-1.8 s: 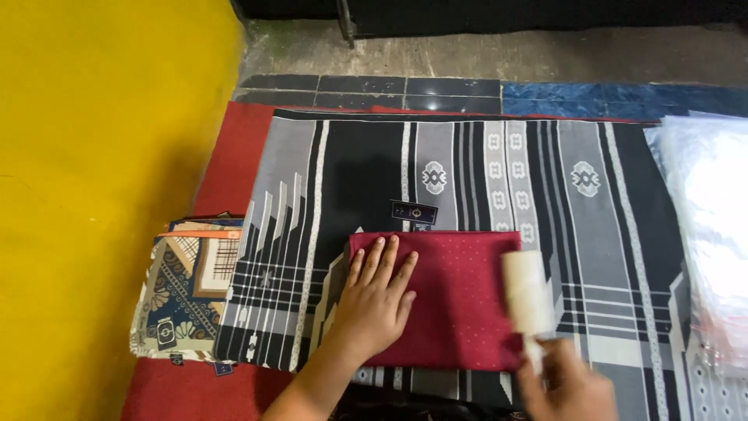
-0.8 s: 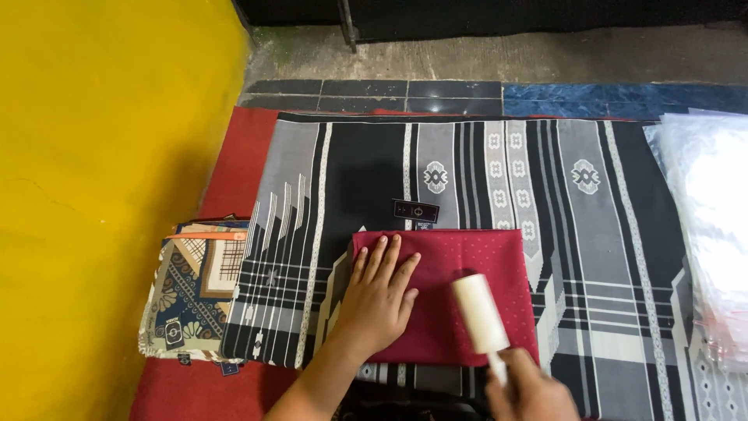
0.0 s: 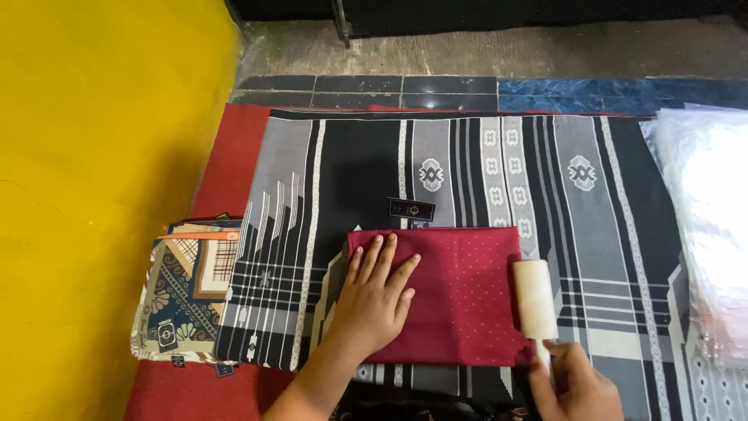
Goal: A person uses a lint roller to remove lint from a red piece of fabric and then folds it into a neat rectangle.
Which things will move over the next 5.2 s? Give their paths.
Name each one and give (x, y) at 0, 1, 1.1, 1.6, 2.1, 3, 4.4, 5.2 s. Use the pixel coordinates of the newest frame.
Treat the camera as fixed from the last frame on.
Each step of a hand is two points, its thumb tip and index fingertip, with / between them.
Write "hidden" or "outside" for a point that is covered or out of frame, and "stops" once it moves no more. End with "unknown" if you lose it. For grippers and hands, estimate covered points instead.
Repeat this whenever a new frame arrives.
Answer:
white lint roller: (535, 303) (506, 317) (533, 312) (547, 307) (518, 295) (486, 306) (432, 295) (408, 289)
left hand: (412, 290)/(416, 254) (412, 291)/(416, 255) (413, 290)/(417, 254) (411, 291)/(413, 255) (490, 266)/(503, 257) (476, 249)/(493, 235) (420, 214)/(441, 211) (409, 215)/(431, 205)
right hand: (536, 370)/(547, 356) (521, 383)/(525, 362) (538, 380)/(548, 367) (556, 374)/(565, 360) (571, 327)/(563, 311) (543, 329)/(529, 315) (489, 313)/(472, 297) (462, 308)/(445, 295)

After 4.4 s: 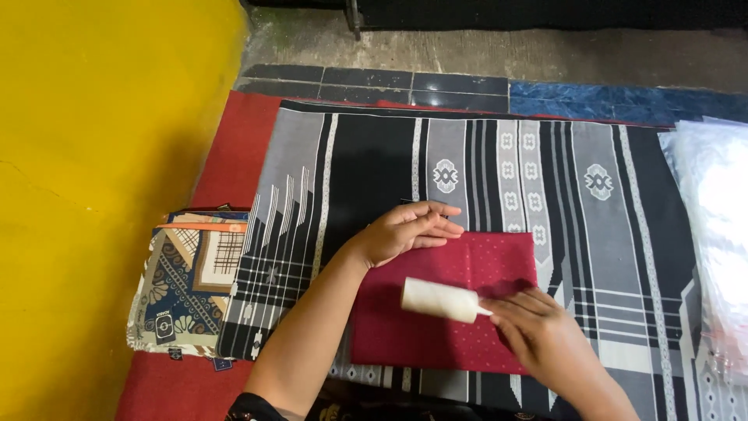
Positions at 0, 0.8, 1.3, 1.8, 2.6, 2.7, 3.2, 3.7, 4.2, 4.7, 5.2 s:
white lint roller: (442, 301) (418, 293) (414, 300) (390, 321) (375, 362) (373, 318) (374, 334) (382, 368) (396, 312) (406, 313) (414, 359)
left hand: (434, 217)/(456, 215) (425, 218)/(446, 208) (372, 238)/(371, 232) (364, 237)/(368, 229) (362, 232)/(364, 230) (361, 232)/(365, 230) (363, 231)/(365, 230) (364, 230)/(366, 230) (380, 236)/(379, 235) (382, 232)/(386, 230) (382, 235)/(385, 227)
right hand: (501, 322)/(484, 304) (473, 315)/(456, 301) (473, 322)/(461, 307) (448, 334)/(430, 327) (435, 357)/(415, 353) (438, 332)/(413, 323) (433, 341)/(412, 334) (447, 360)/(426, 360) (454, 328)/(437, 315) (466, 339)/(445, 321) (479, 366)/(453, 357)

